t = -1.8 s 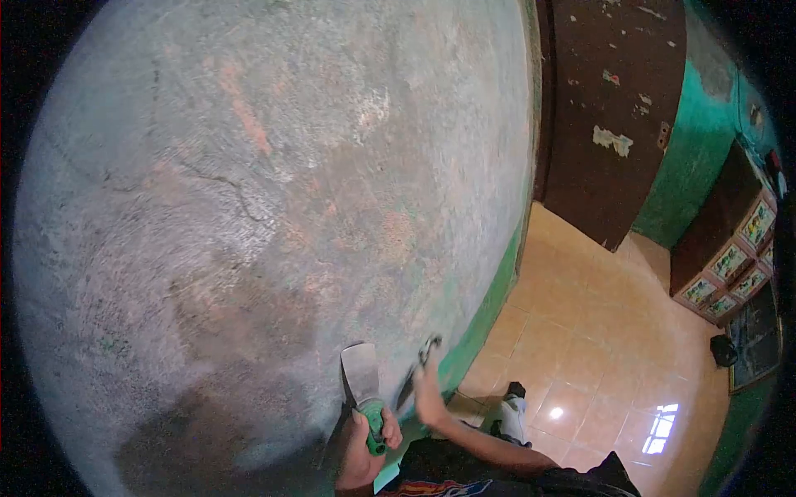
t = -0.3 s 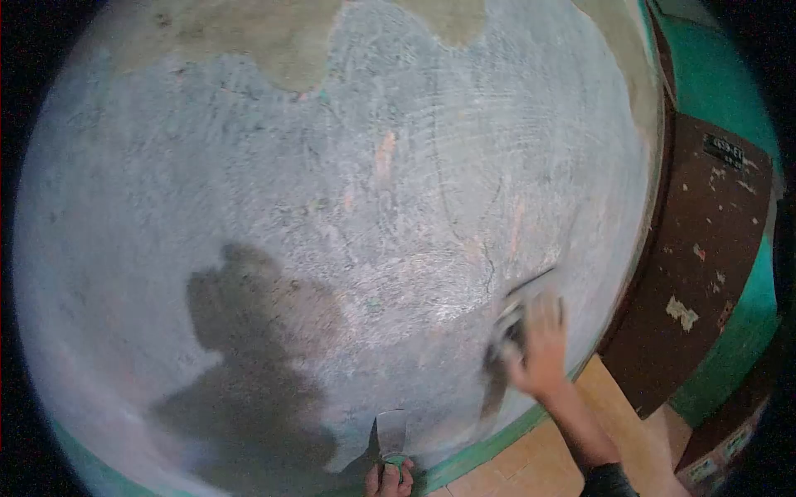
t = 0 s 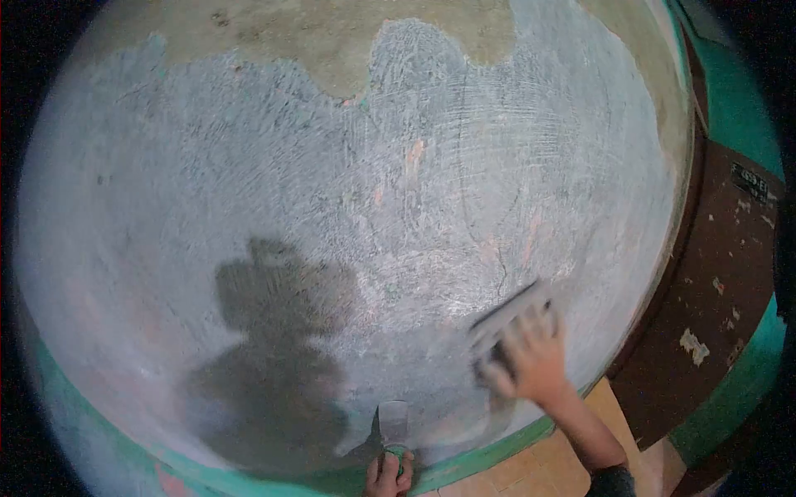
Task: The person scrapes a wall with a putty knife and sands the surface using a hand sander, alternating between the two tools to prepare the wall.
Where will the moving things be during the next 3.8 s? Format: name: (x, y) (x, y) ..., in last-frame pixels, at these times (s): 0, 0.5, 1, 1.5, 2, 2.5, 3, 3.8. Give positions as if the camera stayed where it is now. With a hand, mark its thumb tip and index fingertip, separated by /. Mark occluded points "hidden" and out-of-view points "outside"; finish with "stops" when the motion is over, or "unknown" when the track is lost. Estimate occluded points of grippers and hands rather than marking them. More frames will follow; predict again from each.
putty knife with green handle: (394, 440) (352, 458) (320, 461) (288, 452) (259, 458) (252, 453) (241, 466) (215, 462)
gray hand sander: (515, 329) (544, 266) (452, 320) (327, 229) (290, 373) (337, 456) (307, 477) (272, 424)
left hand: (404, 468)/(407, 461) (351, 473)/(364, 463) (322, 478)/(327, 467) (282, 470)/(289, 457) (253, 474)/(260, 462) (247, 465)/(245, 472) (237, 482)/(243, 472) (213, 469)/(213, 464)
right hand: (492, 362)/(507, 315) (501, 321)/(530, 260) (429, 376)/(442, 307) (298, 313)/(331, 203) (275, 406)/(283, 362) (309, 465)/(339, 449) (280, 481)/(320, 474) (266, 445)/(269, 418)

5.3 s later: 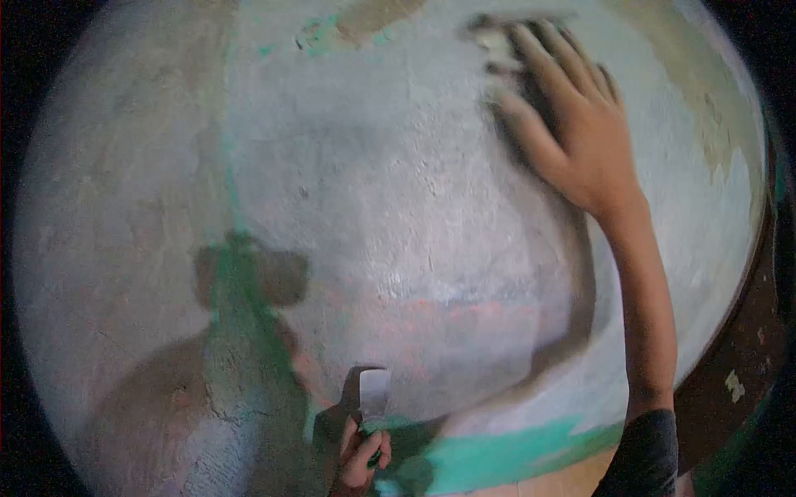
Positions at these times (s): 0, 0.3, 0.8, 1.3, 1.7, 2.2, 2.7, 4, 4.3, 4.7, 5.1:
putty knife with green handle: (373, 413) (381, 409) (408, 417) (400, 422) (396, 413) (417, 405) (363, 374) (273, 441) (258, 493) outside outside
gray hand sander: (527, 60) (539, 198) (500, 425) (523, 398) (569, 250) (562, 141) (385, 101) (332, 141) (219, 337) (168, 358) (158, 343)
left hand: (375, 434)/(379, 424) (383, 429)/(384, 410) (408, 429)/(410, 415) (403, 436)/(407, 423) (399, 432)/(409, 423) (422, 425)/(431, 419) (366, 393)/(377, 399) (278, 462)/(290, 445) outside outside outside
right hand: (510, 106)/(521, 32) (515, 246)/(534, 180) (493, 436)/(515, 414) (498, 413)/(518, 391) (557, 301)/(562, 246) (539, 210)/(552, 133) (406, 150)/(387, 62) (346, 175)/(341, 125) (237, 359)/(220, 320) (163, 405)/(160, 330) (155, 397)/(154, 314)

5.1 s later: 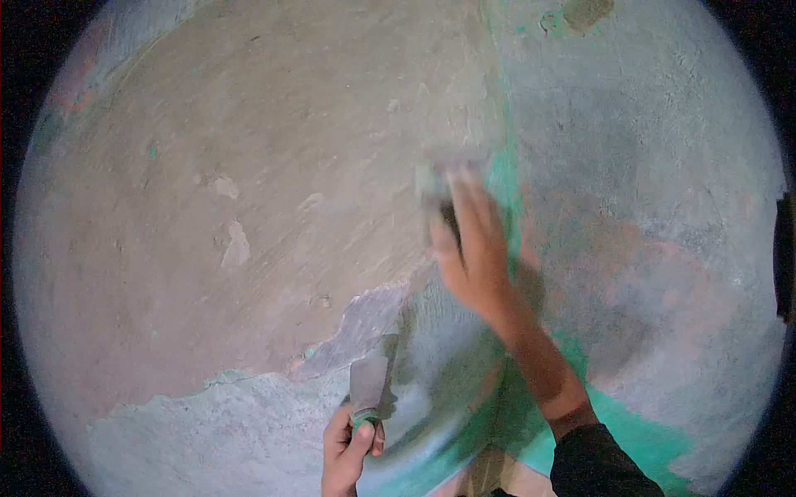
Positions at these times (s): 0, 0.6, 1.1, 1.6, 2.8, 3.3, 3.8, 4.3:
putty knife with green handle: (366, 403) (373, 413) (371, 416) (329, 439) (277, 474) (272, 478) (281, 478) (314, 465)
gray hand sander: (453, 190) (471, 319) (485, 241) (445, 172) (356, 432) (362, 436) (383, 414) (417, 342)
left hand: (367, 426)/(372, 412) (380, 427)/(385, 420) (375, 431)/(386, 432) (331, 453)/(345, 441) (262, 482)/(285, 473) (265, 491)/(279, 495) (277, 491)/(284, 496) (314, 484)/(325, 468)
right hand: (433, 225)/(454, 173) (452, 352)/(469, 311) (456, 280)/(476, 238) (415, 219)/(432, 163) (351, 446)/(370, 414) (355, 447)/(377, 421) (372, 433)/(388, 407) (415, 364)/(433, 322)

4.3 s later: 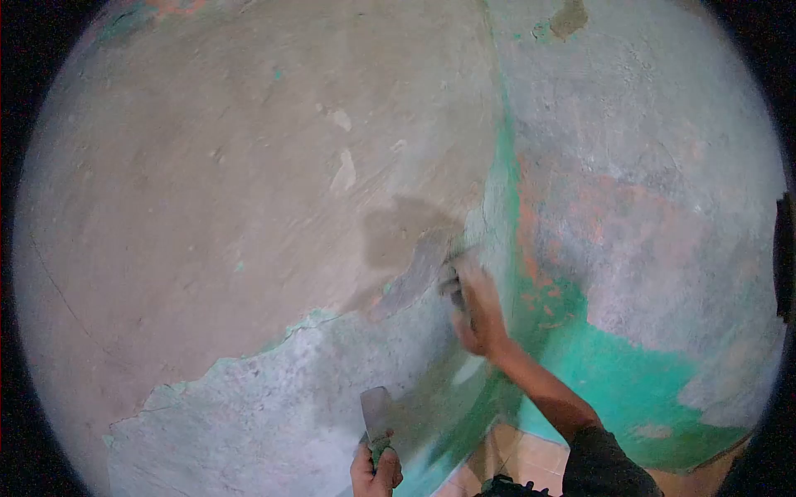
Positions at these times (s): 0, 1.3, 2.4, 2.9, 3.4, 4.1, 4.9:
putty knife with green handle: (378, 430) (409, 412) (326, 481) (325, 488) (322, 491) outside outside
gray hand sander: (460, 278) (495, 284) (392, 392) (401, 417) (421, 384) (429, 407) (328, 384)
left hand: (385, 449)/(388, 433) (421, 421)/(417, 411) (328, 492)/(336, 479) outside/(337, 489) outside outside outside
right hand: (461, 299)/(472, 259) (480, 311)/(493, 285) (389, 412)/(395, 380) (392, 429)/(412, 401) (409, 400)/(429, 370) (411, 431)/(428, 403) (328, 423)/(331, 374)

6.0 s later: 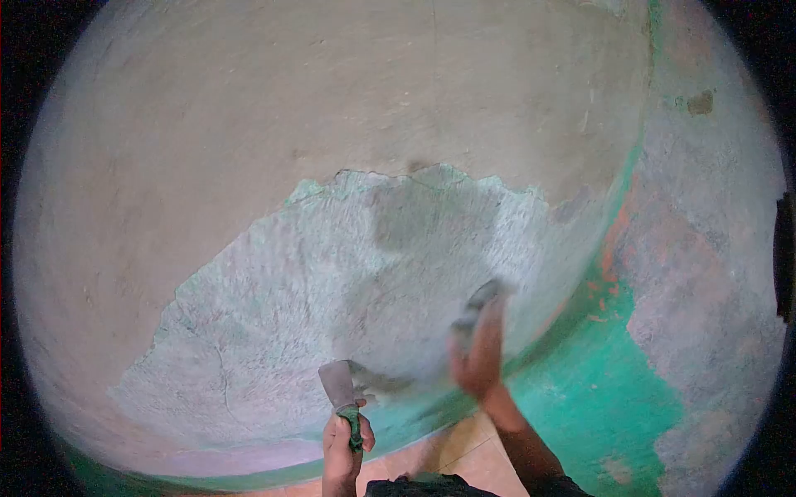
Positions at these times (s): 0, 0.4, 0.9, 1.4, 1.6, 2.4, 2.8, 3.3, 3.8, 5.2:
putty knife with green handle: (345, 403) (351, 403) (336, 403) (282, 411) (281, 416) (271, 425) (248, 428) (232, 429) (225, 430) (208, 436)
gray hand sander: (480, 313) (466, 324) (492, 284) (466, 285) (460, 295) (391, 318) (429, 279) (363, 267) (362, 260) (226, 416)
left hand: (337, 417)/(360, 403) (346, 415)/(366, 402) (328, 415)/(344, 405) (269, 419)/(295, 413) (269, 423)/(290, 424) (258, 429)/(272, 436) (233, 436)/(259, 434) (219, 437)/(241, 440) (215, 440)/(236, 439) (192, 438)/(201, 452)
right hand: (452, 339)/(489, 301) (429, 361)/(457, 317) (454, 313)/(477, 276) (457, 295)/(476, 275) (444, 293)/(469, 279) (382, 324)/(416, 291) (382, 306)/(429, 260) (330, 319)/(337, 250) (317, 306)/(350, 239) (222, 414)/(238, 398)

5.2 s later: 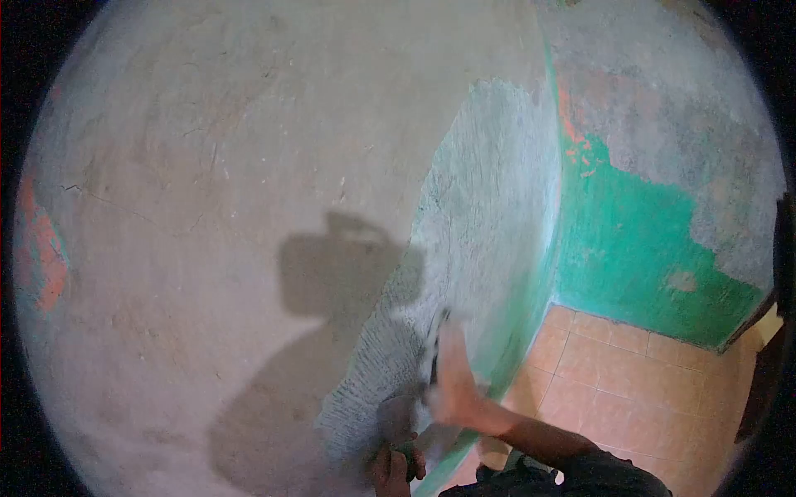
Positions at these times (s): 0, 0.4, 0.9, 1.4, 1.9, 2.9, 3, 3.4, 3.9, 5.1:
putty knife with green handle: (398, 435) (397, 440) (392, 442) (374, 470) (348, 494) outside outside outside outside outside
gray hand sander: (444, 343) (456, 331) (435, 305) (418, 159) (369, 261) (121, 203) (165, 438) (195, 486) (339, 442) (364, 495)
left hand: (386, 450)/(400, 459) (387, 452)/(406, 454) (383, 457)/(404, 469) (375, 488)/(388, 468) outside outside outside outside outside outside
right hand: (434, 351)/(450, 307) (433, 356)/(449, 307) (415, 353)/(421, 283) (378, 281)/(374, 193) (363, 329)/(324, 245) (149, 326)/(132, 185) (206, 481)/(143, 430) outside/(170, 470) (315, 457)/(333, 415) outside/(372, 481)

